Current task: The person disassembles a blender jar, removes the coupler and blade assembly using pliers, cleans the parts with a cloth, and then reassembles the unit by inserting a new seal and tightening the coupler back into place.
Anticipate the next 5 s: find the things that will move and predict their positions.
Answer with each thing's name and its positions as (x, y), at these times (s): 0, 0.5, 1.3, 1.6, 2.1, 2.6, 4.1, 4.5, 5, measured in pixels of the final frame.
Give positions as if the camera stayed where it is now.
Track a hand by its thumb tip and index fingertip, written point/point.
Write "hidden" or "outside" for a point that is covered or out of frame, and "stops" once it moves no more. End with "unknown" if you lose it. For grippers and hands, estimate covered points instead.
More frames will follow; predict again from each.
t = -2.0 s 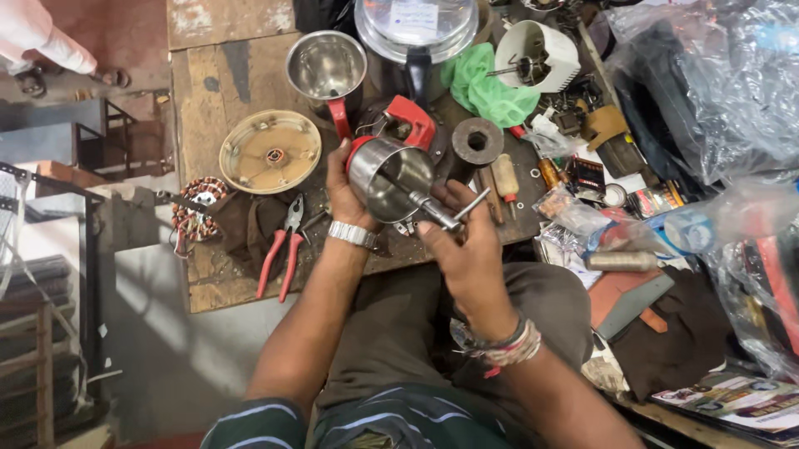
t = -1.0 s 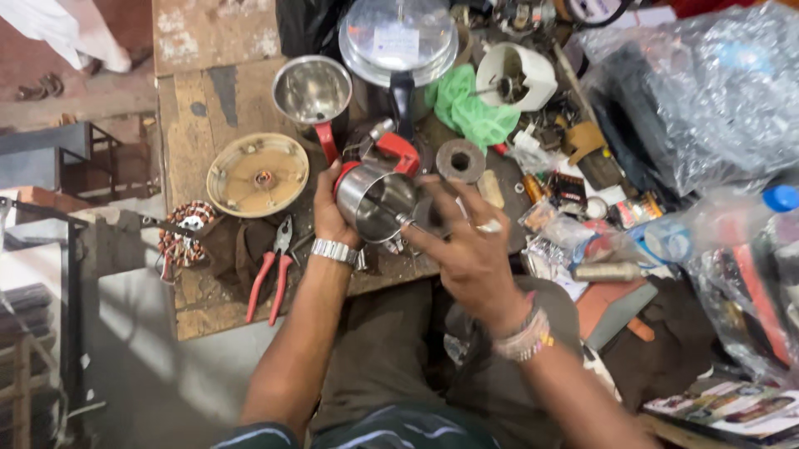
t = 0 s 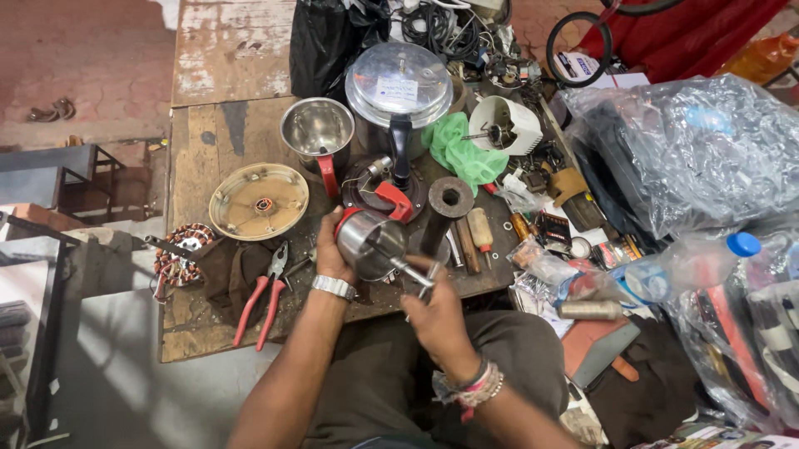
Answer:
small steel blender jar with red handle: (370, 242) (367, 235) (368, 235) (375, 240) (373, 236) (381, 250) (310, 248) (358, 271) (371, 267)
T-handle socket wrench: (409, 271) (411, 267) (412, 267) (406, 273) (415, 270) (411, 295) (487, 218) (495, 238) (495, 238)
left hand: (334, 206)/(353, 210) (328, 204)/(349, 205) (329, 202)/(350, 202) (341, 202)/(356, 206) (333, 202)/(356, 202) (353, 205)/(368, 213) (270, 232)/(297, 222) (321, 242)/(343, 243) (329, 243)/(344, 240)
right hand: (401, 296)/(407, 260) (409, 293)/(423, 259) (443, 271)/(414, 261) (408, 285)/(397, 257) (432, 274)/(418, 257) (427, 329)/(419, 331) (505, 252)/(495, 241) (403, 287)/(405, 258) (389, 300)/(380, 284)

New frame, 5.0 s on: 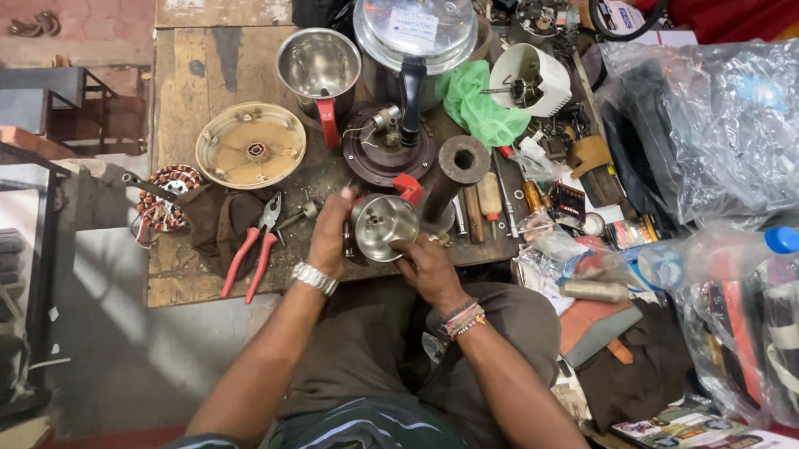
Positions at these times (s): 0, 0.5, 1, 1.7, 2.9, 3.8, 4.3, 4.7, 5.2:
small steel blender jar with red handle: (386, 226) (364, 227) (382, 222) stops
clear plastic bag of red-capped parts: (587, 258) (587, 258) (599, 265) (612, 272) (617, 266) (611, 262) (611, 262) (606, 263) (599, 251)
left hand: (344, 196)/(360, 194) (360, 223)/(343, 197) outside (480, 342)/(485, 310) (449, 348)/(450, 323) (439, 345)/(442, 324) (441, 343)/(445, 322) (438, 348)/(443, 328) (441, 356)/(446, 335)
right hand: (401, 261)/(395, 244) (435, 247)/(433, 228) (593, 237)/(608, 225) (603, 303)/(596, 287) (638, 279)/(640, 278) (619, 274)/(627, 270) (618, 262)/(621, 266) (608, 268)/(611, 268) (597, 257)/(604, 256)

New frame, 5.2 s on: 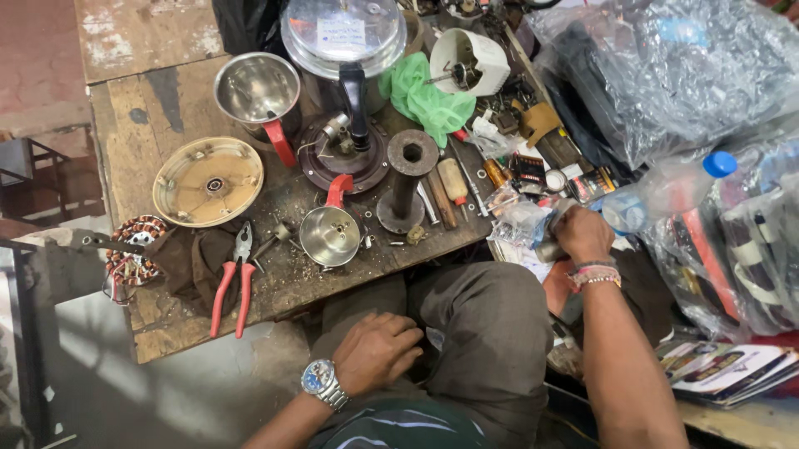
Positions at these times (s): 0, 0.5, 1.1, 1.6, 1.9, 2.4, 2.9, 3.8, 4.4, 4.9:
small shaft with red cap: hidden hidden hidden (578, 222) (413, 214) (386, 224) (390, 239) (413, 251) (400, 267) hidden
small plastic parts bag with white label and blue strip: (524, 222) (524, 222) (524, 222) (524, 222) (524, 222) (524, 222) (524, 222) (524, 222) (527, 225) (379, 252)
clear plastic bag of red-capped parts: (562, 218) (566, 222) (563, 217) (555, 223) (539, 232) stops
left hand: (416, 357)/(418, 334) (407, 356)/(408, 334) (409, 356)/(410, 337) (396, 341)/(396, 323) (390, 244)/(385, 222) (378, 233)/(379, 219) (388, 246)/(387, 233) (415, 255)/(410, 247) (404, 272)/(402, 268) (361, 246)/(372, 238)
right hand: (562, 225)/(569, 222) (565, 228)/(571, 232) (565, 218)/(571, 214) (576, 226)/(584, 218) (419, 222)/(419, 207) (396, 233)/(394, 213) (403, 240)/(401, 231) (552, 213)/(557, 206) (540, 235)/(545, 228) (425, 251)/(420, 241)

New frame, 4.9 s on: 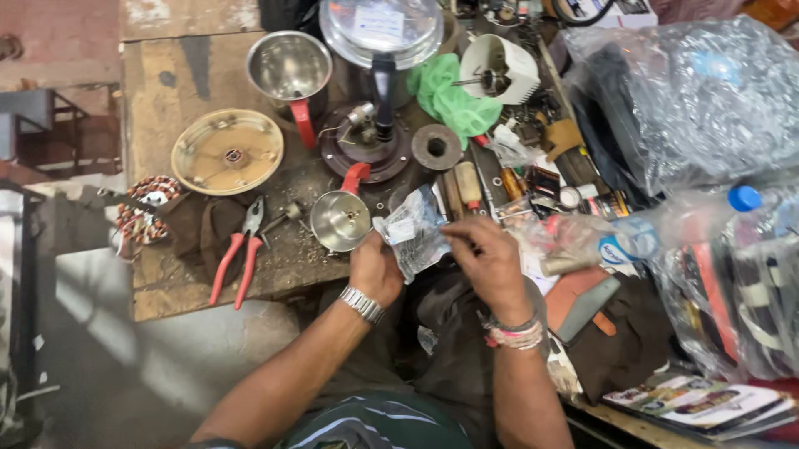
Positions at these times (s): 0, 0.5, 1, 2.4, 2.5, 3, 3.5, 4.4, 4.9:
left hand: (384, 229)/(396, 222) (364, 212)/(372, 206) (365, 204)/(371, 198) (366, 193)/(371, 190) (369, 194)/(375, 191) (373, 197)/(381, 195) (379, 206)/(387, 205) stops
right hand: (454, 239)/(451, 227) (426, 233)/(429, 231) (415, 238)/(427, 226) (432, 249)/(420, 232) (431, 248)/(418, 225) (425, 240)/(428, 229) (425, 241)/(430, 231) (436, 243)/(435, 239) (424, 246)/(413, 231)

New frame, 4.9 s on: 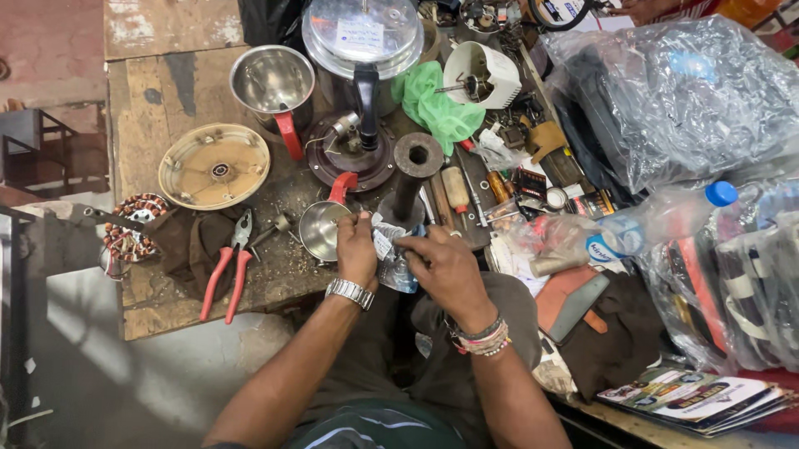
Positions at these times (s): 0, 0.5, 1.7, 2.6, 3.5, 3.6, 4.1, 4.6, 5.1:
small shaft with red cap: hidden hidden hidden hidden (385, 255) (381, 256) (378, 252) (389, 255) (375, 232)
small plastic parts bag with white label and blue strip: (395, 253) (389, 246) (390, 242) (382, 246) (533, 228) (534, 228) (518, 215) (511, 217) (505, 209)
steel blender blade: hidden hidden hidden hidden (372, 240) (372, 240) (372, 240) (372, 240) (388, 232)
left hand: (365, 214)/(370, 216) (354, 213)/(360, 215) (352, 218)/(359, 220) (350, 220)/(357, 220) (386, 258)/(387, 262) (383, 259)/(384, 263) (381, 255)/(381, 254) (391, 262)/(390, 259) (378, 237)/(372, 227)
right hand: (411, 255)/(400, 240) (393, 265)/(397, 251) (405, 253)/(404, 242) (401, 257)/(395, 256) (550, 228)/(545, 223) (552, 222)/(547, 218) (546, 204)/(545, 200) (537, 200)/(538, 197) (528, 199)/(530, 197)

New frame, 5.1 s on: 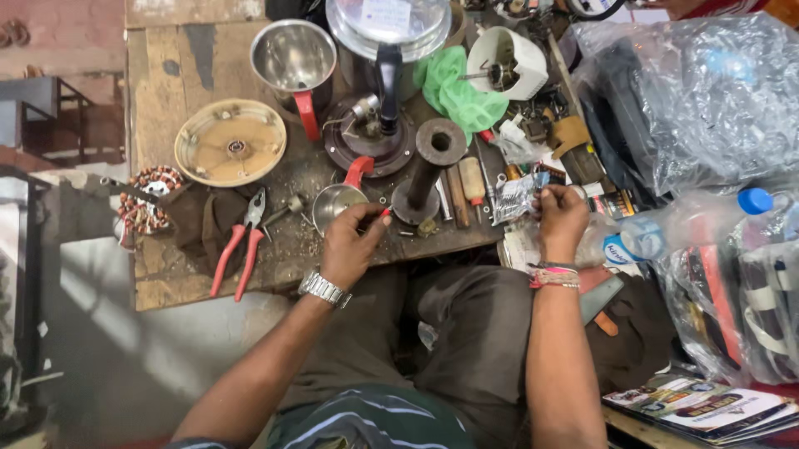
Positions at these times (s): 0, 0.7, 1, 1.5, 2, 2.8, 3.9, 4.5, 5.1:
small shaft with red cap: (385, 213) (393, 210) (392, 210) (395, 211) (395, 213) (401, 216) (371, 206) (369, 207) (376, 208)
steel blender blade: (397, 214) (419, 203) (408, 205) (407, 209) (407, 211) (409, 216) (380, 201) (378, 202) (385, 205)
left hand: (387, 218)/(381, 208) (391, 215)/(389, 202) (390, 214)/(388, 204) (390, 218)/(389, 207) (393, 220)/(391, 208) (398, 220)/(401, 215) (368, 208)/(375, 205) (364, 207)/(372, 203) (374, 212)/(382, 203)
right hand: (544, 188)/(545, 186) (436, 206)/(433, 199) (418, 212)/(416, 206) (419, 213)/(416, 207) (417, 213)/(413, 206) (411, 225)/(410, 205) (386, 234)/(385, 228) (398, 218)/(397, 206) (402, 213)/(401, 201)

